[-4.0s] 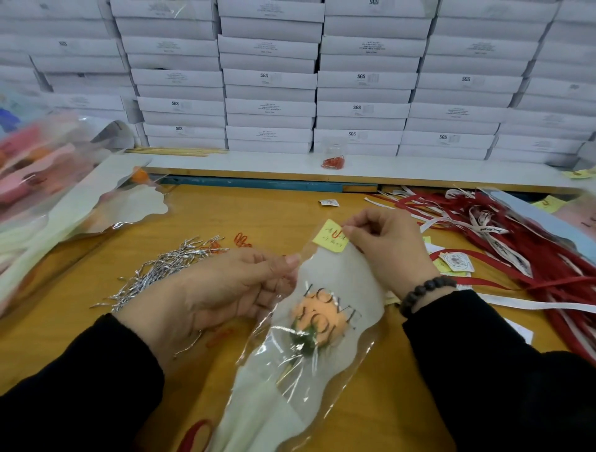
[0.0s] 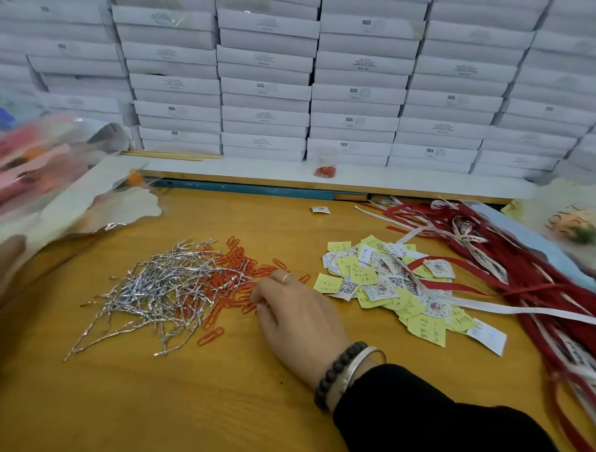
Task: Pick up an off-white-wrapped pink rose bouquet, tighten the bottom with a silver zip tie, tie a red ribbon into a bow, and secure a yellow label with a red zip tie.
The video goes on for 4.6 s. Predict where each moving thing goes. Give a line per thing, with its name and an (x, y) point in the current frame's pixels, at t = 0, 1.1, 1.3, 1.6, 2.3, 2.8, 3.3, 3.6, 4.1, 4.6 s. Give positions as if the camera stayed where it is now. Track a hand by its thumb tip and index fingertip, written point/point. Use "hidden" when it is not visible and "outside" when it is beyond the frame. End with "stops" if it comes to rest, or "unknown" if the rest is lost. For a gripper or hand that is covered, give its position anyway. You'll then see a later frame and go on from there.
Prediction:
wrapped pink rose bouquet: hidden hidden (128, 202) (263, 278) (278, 292) (282, 291) (279, 285) stops

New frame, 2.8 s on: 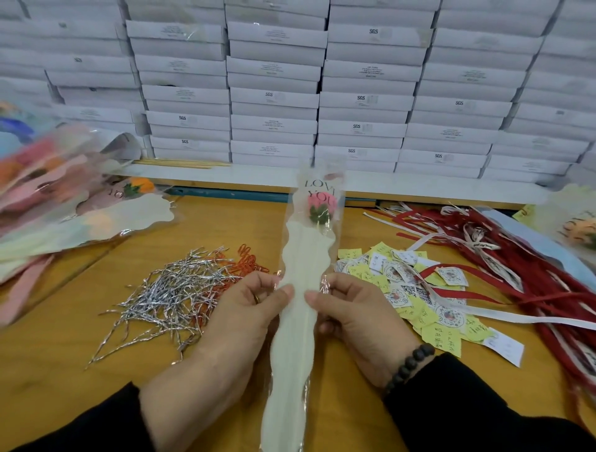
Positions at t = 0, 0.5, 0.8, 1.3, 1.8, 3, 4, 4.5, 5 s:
left hand: (294, 287)/(294, 290) (285, 278)/(296, 283) (285, 283)/(286, 284) (293, 287)/(290, 291) (296, 288)/(302, 295) (298, 293)/(300, 301) (301, 299)/(302, 308) (315, 297)/(324, 316) (311, 291)/(317, 322)
right hand: (299, 296)/(298, 292) (295, 295)/(293, 278) (292, 297)/(290, 276) (290, 300)/(289, 280) (289, 301)/(289, 282) (298, 298)/(303, 295) (302, 298)/(297, 302) (301, 295)/(301, 294) (303, 294)/(297, 300)

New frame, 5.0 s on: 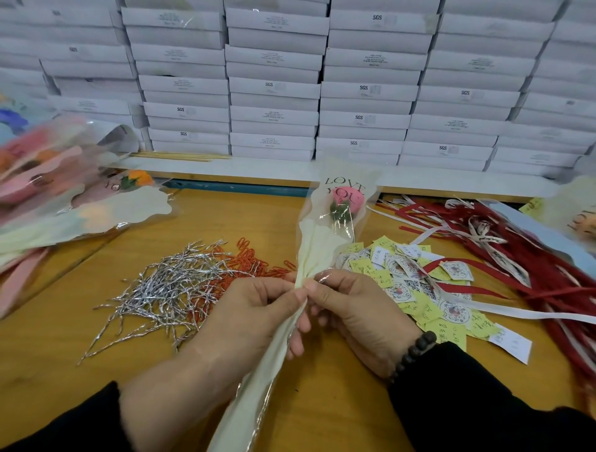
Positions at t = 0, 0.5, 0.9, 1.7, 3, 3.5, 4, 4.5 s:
wrapped pink rose bouquet: (300, 298) (299, 295) (243, 276) (225, 271) (302, 304) (300, 302) (300, 298) (304, 299)
silver twist tie: hidden hidden hidden (243, 274) (299, 283) (303, 294) stops
left hand: (311, 286)/(316, 318) (309, 284)/(312, 311) (261, 255)/(262, 266) (240, 247)/(243, 252) (301, 286)/(319, 315) (295, 281)/(312, 306) (293, 281)/(286, 274) (308, 282)/(321, 312)
right hand: (303, 289)/(297, 295) (297, 277)/(308, 298) (305, 276)/(299, 276) (250, 258)/(249, 260) (305, 290)/(300, 289) (304, 297)/(310, 285) (304, 292)/(307, 292) (305, 292)/(311, 296)

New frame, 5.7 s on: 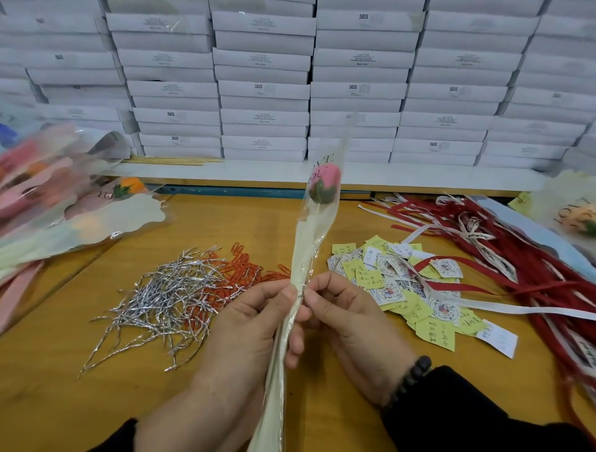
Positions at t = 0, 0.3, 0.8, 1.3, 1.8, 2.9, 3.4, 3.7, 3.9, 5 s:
wrapped pink rose bouquet: (296, 296) (295, 299) (296, 306) (281, 305) (292, 302) (291, 300) (291, 300) (303, 303) (293, 300) (305, 306)
silver twist tie: (302, 293) (301, 296) (303, 305) (293, 302) (301, 304) (298, 300) (298, 299) (310, 307) (299, 302) hidden
left hand: (301, 292)/(308, 285) (302, 293)/(307, 287) (300, 298)/(303, 303) (285, 288)/(289, 294) (302, 295)/(302, 298) (301, 294)/(303, 297) (298, 296)/(301, 296) (310, 299)/(316, 301) (302, 293)/(308, 297) (314, 307)/(315, 313)
right hand: (303, 297)/(300, 299) (297, 293)/(297, 299) (301, 305)/(301, 307) (287, 305)/(287, 293) (292, 305)/(296, 314) (290, 306)/(292, 317) (291, 307)/(286, 317) (280, 314)/(273, 310) (277, 320)/(287, 308) (304, 285)/(316, 295)

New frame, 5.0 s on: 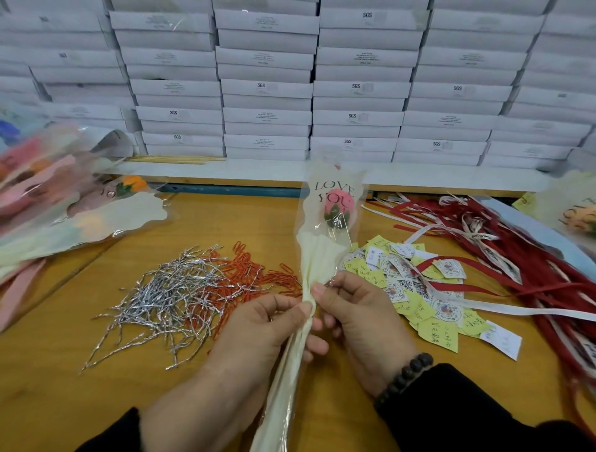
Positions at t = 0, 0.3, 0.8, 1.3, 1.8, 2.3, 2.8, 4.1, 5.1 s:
wrapped pink rose bouquet: (307, 306) (308, 304) (313, 310) (312, 307) (310, 309) (307, 307) (297, 303) (293, 296) (243, 291)
red ribbon: (476, 265) (476, 265) (476, 265) (476, 265) (476, 265) (476, 265) (530, 287) (348, 245) (314, 341)
left hand: (316, 307)/(317, 313) (317, 301)/(319, 318) (322, 311)/(322, 325) (321, 307)/(321, 319) (320, 306)/(317, 318) (315, 311)/(313, 316) (307, 303)/(302, 308) (303, 293)/(304, 297) (248, 264)/(251, 271)
right hand: (306, 284)/(318, 295) (307, 282)/(320, 295) (321, 272)/(327, 282) (315, 275)/(329, 287) (327, 265)/(326, 285) (345, 256)/(338, 269) (558, 271)/(531, 276) (347, 235)/(360, 253) (310, 340)/(313, 348)

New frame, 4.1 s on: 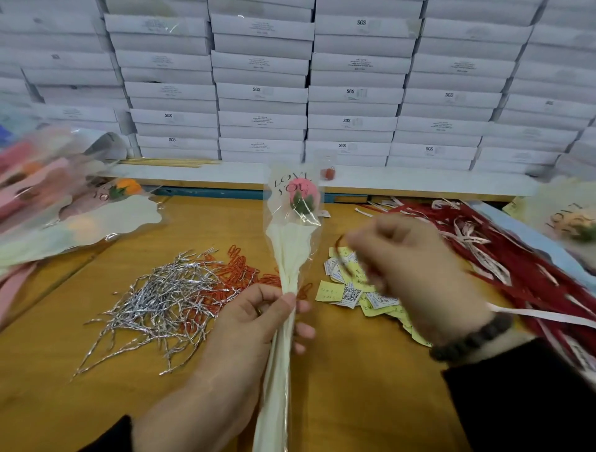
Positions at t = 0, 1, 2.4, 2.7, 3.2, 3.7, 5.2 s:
wrapped pink rose bouquet: (288, 300) (239, 295) (304, 310) (300, 311) (297, 321) (304, 324) (302, 339)
silver twist tie: hidden hidden hidden (300, 310) (297, 324) (304, 326) hidden
red ribbon: (343, 250) (309, 345) (325, 325) (324, 324) (284, 300) (289, 313) (319, 317)
left hand: (298, 297)/(299, 301) (243, 267)/(247, 275) (318, 309)/(310, 314) (299, 293)/(317, 310) (279, 295)/(283, 298) (272, 286)/(279, 294) (295, 300)/(308, 299)
right hand: (342, 239)/(354, 257) (305, 344)/(308, 351) (294, 288)/(306, 313) (290, 293)/(291, 314) (288, 304)/(304, 313) (294, 306)/(310, 322) (338, 262)/(332, 264)

